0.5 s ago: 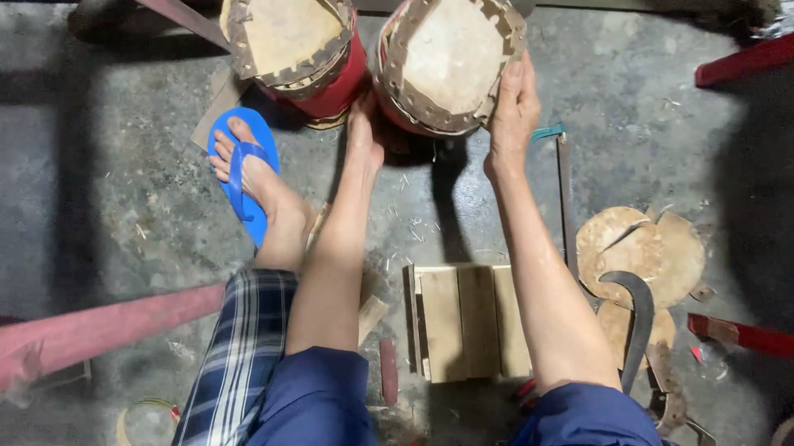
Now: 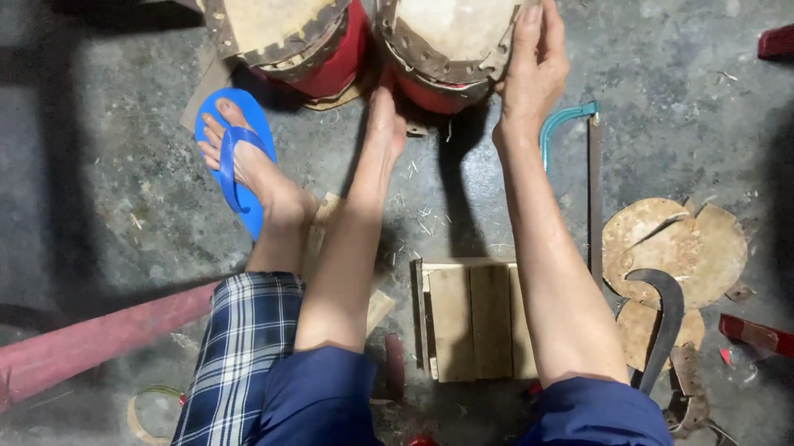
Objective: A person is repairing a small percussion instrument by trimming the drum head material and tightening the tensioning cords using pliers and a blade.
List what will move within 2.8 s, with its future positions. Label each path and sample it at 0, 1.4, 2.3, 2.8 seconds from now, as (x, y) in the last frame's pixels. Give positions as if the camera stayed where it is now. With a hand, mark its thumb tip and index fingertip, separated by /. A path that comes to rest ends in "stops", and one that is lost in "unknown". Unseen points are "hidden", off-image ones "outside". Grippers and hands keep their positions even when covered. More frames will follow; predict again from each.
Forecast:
small red drum with hide head: (447, 50) (462, 77) stops
left hand: (387, 71)/(400, 59) (380, 36)/(333, 8) (451, 273)/(449, 258) (417, 271)/(413, 264)
right hand: (533, 17)/outside (622, 40)/(597, 34) (507, 256)/(512, 246) (535, 277)/(545, 277)

